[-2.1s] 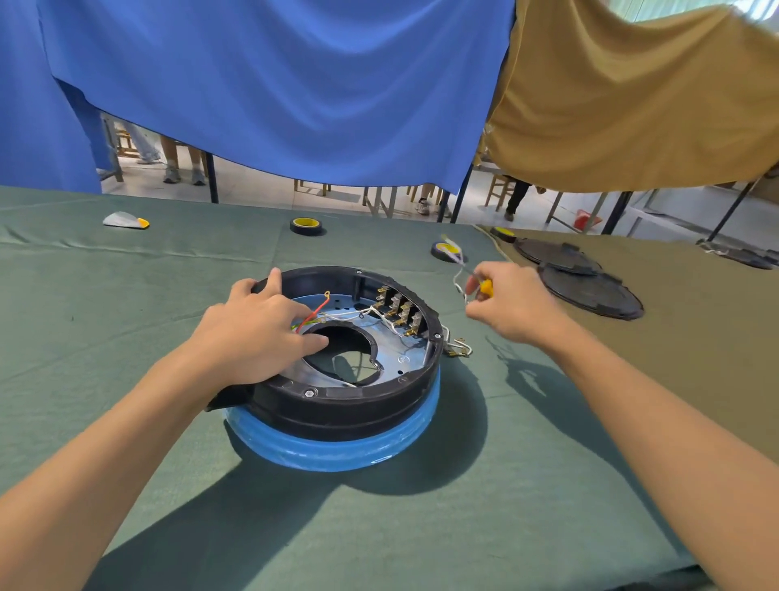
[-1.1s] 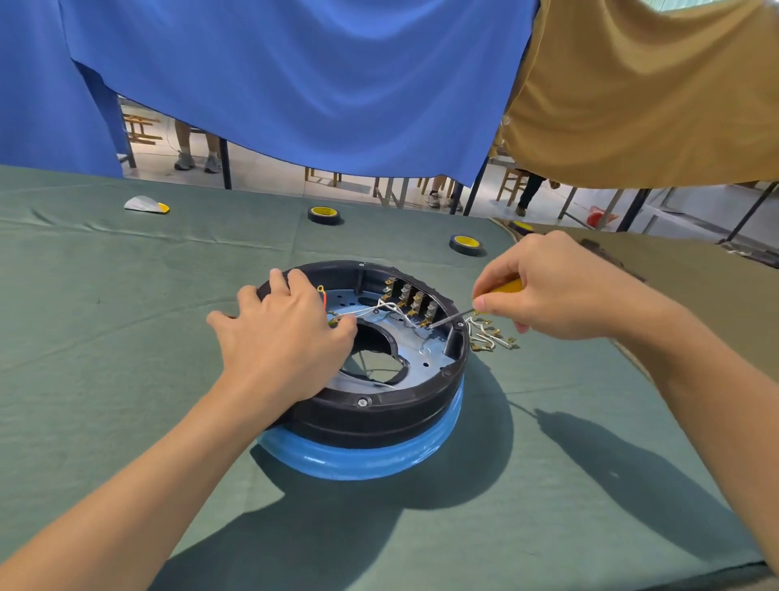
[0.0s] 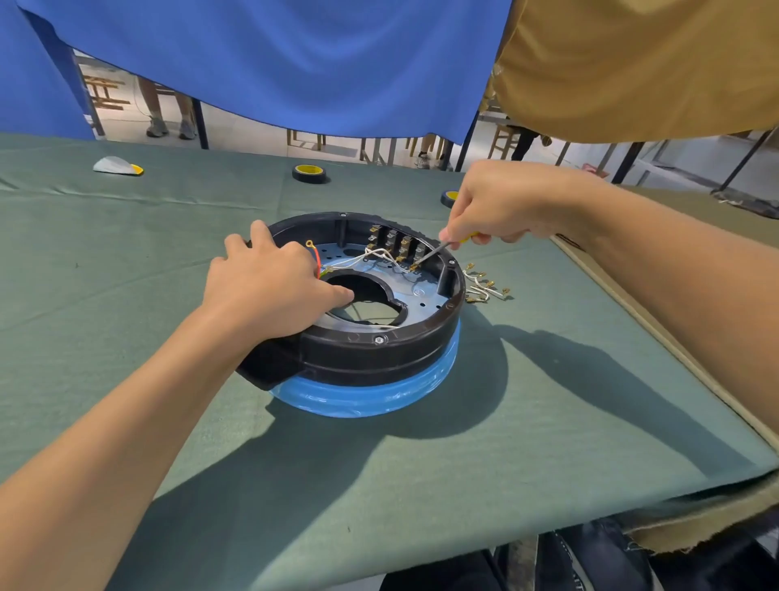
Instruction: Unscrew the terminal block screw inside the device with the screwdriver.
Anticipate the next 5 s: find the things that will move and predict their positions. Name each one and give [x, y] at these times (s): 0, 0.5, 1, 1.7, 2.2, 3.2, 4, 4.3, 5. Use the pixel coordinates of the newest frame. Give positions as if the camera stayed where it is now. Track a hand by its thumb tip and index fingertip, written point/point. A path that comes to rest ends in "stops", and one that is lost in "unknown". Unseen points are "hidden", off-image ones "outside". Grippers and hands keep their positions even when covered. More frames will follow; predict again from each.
yellow-handled screwdriver: [452, 241] [449, 247] [451, 256] [442, 242] [418, 250] [425, 245] [447, 229] [448, 226] [439, 234]
right hand: [437, 233]/[456, 248] [435, 242]/[448, 254] [435, 251]/[451, 261] [425, 238]/[445, 254] [425, 233]/[450, 239] [421, 230]/[438, 239] [433, 227]/[446, 239] stops

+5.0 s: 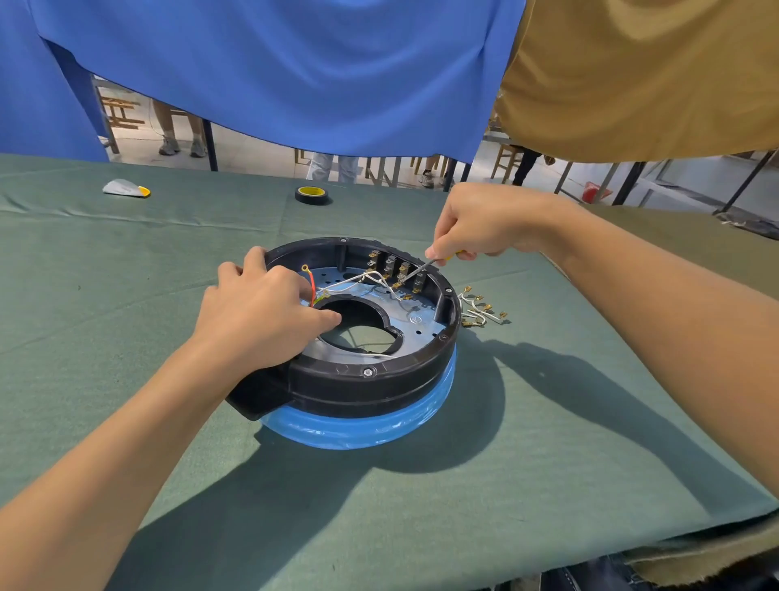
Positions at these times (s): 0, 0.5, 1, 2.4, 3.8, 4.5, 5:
yellow-handled screwdriver: [435, 260] [441, 251] [426, 255] [415, 267] [426, 291] [436, 287] [424, 292]
round black and blue device: [354, 340] [354, 341] [353, 342] [354, 342] [338, 358] stops
left hand: [339, 307]/[315, 295] [340, 306]/[316, 297] [309, 307]/[315, 288] [313, 305]/[320, 289] [302, 308]/[332, 291] [311, 313]/[333, 294] [308, 312]/[330, 290]
right hand: [426, 252]/[445, 265] [430, 252]/[445, 263] [415, 253]/[429, 262] [408, 255]/[421, 267] [436, 266]/[462, 275] [430, 270]/[453, 287] [422, 276]/[455, 290]

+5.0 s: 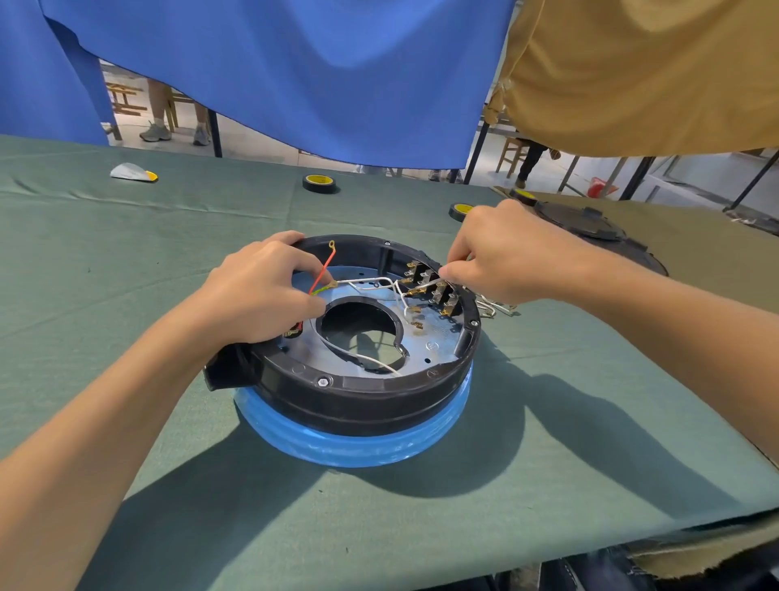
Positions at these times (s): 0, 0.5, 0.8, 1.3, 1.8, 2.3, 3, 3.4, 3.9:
yellow-handled screwdriver: [437, 281] [434, 288] [436, 284] [428, 270] [433, 265] [451, 254] [451, 256] [430, 265] [424, 280]
right hand: [436, 265]/[469, 280] [432, 268]/[462, 282] [432, 269]/[459, 279] [427, 254]/[453, 270] [430, 254]/[437, 263] [438, 255]/[454, 267] [439, 256]/[455, 267] [429, 251]/[445, 264] [413, 270]/[430, 281]

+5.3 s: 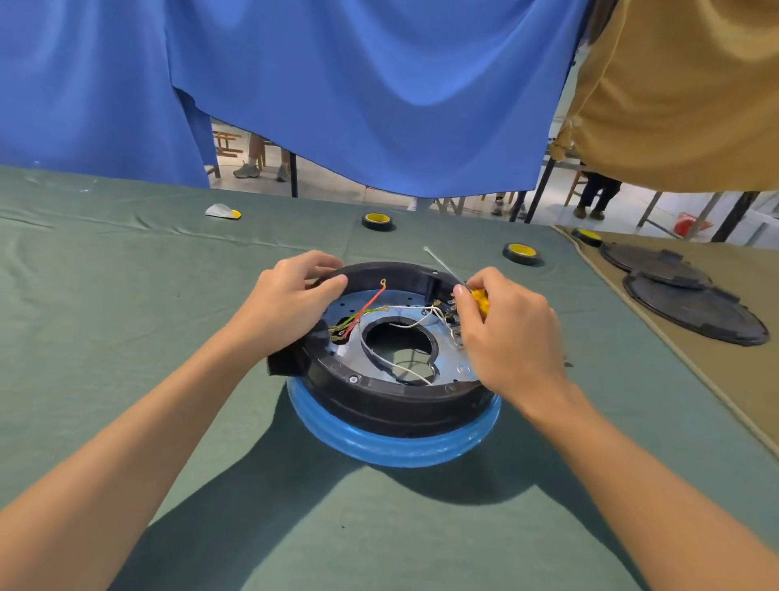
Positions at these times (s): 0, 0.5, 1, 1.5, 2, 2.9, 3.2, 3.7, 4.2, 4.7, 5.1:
yellow-handled screwdriver: [472, 294] [420, 325] [424, 336] [417, 342] [418, 354] [418, 360] [415, 361] [405, 368] [411, 354] [414, 361] [412, 365]
round black and blue device: [392, 361] [393, 350] [402, 348] [378, 345] stops
left hand: [343, 275]/[347, 273] [340, 305]/[338, 329] [334, 309]/[340, 319] [339, 312]/[363, 301] [329, 311]/[366, 305] [328, 314]/[365, 306] [329, 312]/[365, 305] [327, 312]/[358, 294] stops
right hand: [459, 284]/[467, 296] [400, 321]/[406, 329] [413, 320]/[413, 332] [395, 334]/[398, 342] [407, 345]/[401, 369] [408, 351]/[425, 387] [404, 353]/[423, 388] [395, 356]/[432, 385] [410, 344]/[445, 375] [411, 350]/[446, 379] [406, 353]/[439, 384]

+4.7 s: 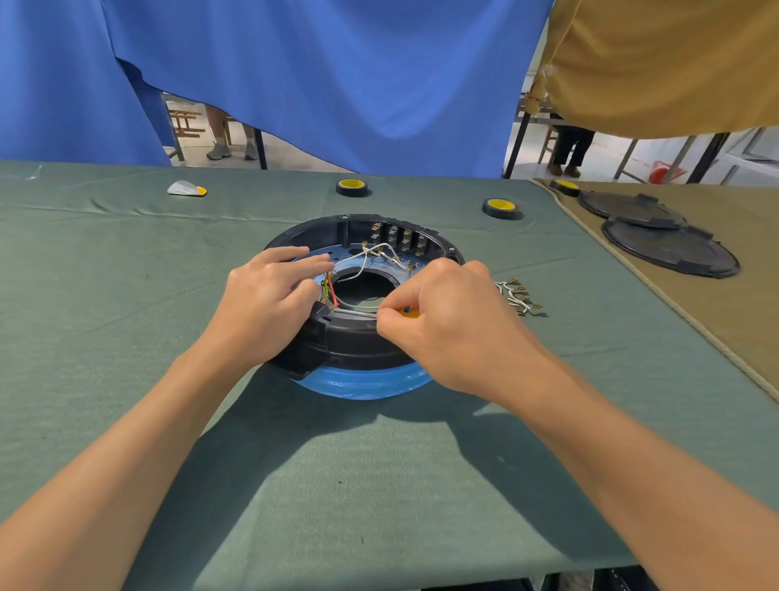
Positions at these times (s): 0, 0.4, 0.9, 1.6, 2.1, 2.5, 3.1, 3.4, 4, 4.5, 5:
yellow-handled screwdriver: [397, 314] [394, 318] [357, 314] [374, 312] [376, 312] [391, 317] [412, 285] [398, 294] [376, 242] [400, 192] [512, 260]
red wire: [332, 290] [332, 290] [332, 290] [332, 290] [332, 290] [332, 290] [332, 290] [332, 290] [345, 267] [384, 214] [525, 307]
left hand: [305, 278]/[337, 261] [304, 278]/[337, 258] [306, 280]/[337, 261] [305, 279]/[338, 260] [305, 279]/[338, 261] [307, 283]/[339, 263] [312, 284]/[337, 267] [328, 288]/[335, 269] [328, 288]/[337, 295] stops
right hand: [393, 304]/[430, 328] [387, 307]/[423, 334] [368, 312]/[404, 338] [390, 299]/[407, 329] [390, 304]/[396, 331] [380, 305]/[398, 332] [424, 270]/[423, 289] [401, 283]/[404, 299] [365, 260]/[377, 248] [378, 227]/[394, 196] [505, 281]/[503, 281]

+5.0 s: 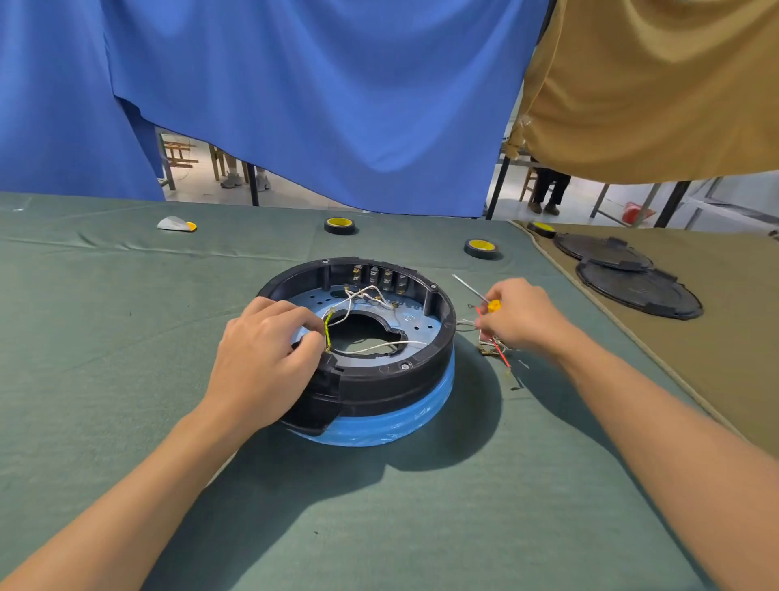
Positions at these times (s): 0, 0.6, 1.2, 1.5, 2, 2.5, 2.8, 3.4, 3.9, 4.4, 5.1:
yellow-handled screwdriver: [489, 302] [444, 270] [356, 327] [347, 334] [336, 337] [328, 336] [293, 337] [296, 343] [287, 337] [305, 345] [302, 343]
round black and blue device: [357, 350] [355, 345] [339, 338] [344, 343] [349, 347] stops
red wire: [500, 351] [480, 342] stops
left hand: [311, 329]/[325, 337] [295, 321]/[315, 315] [273, 289]/[303, 302] [263, 305]/[307, 295] [274, 290]/[277, 270] [264, 297]/[272, 270] [267, 298]/[277, 272] [263, 300]/[280, 277] [261, 299]/[275, 279] [260, 300]/[270, 277] [260, 302]/[267, 270]
right hand: [484, 322]/[482, 322] [426, 274]/[427, 285] [342, 320]/[341, 342] [333, 326]/[357, 352] [324, 329]/[357, 358] [314, 329]/[352, 352] [328, 351]/[319, 380] [297, 351]/[307, 371] [313, 363]/[311, 370] [303, 356]/[318, 372] [306, 352]/[308, 371]

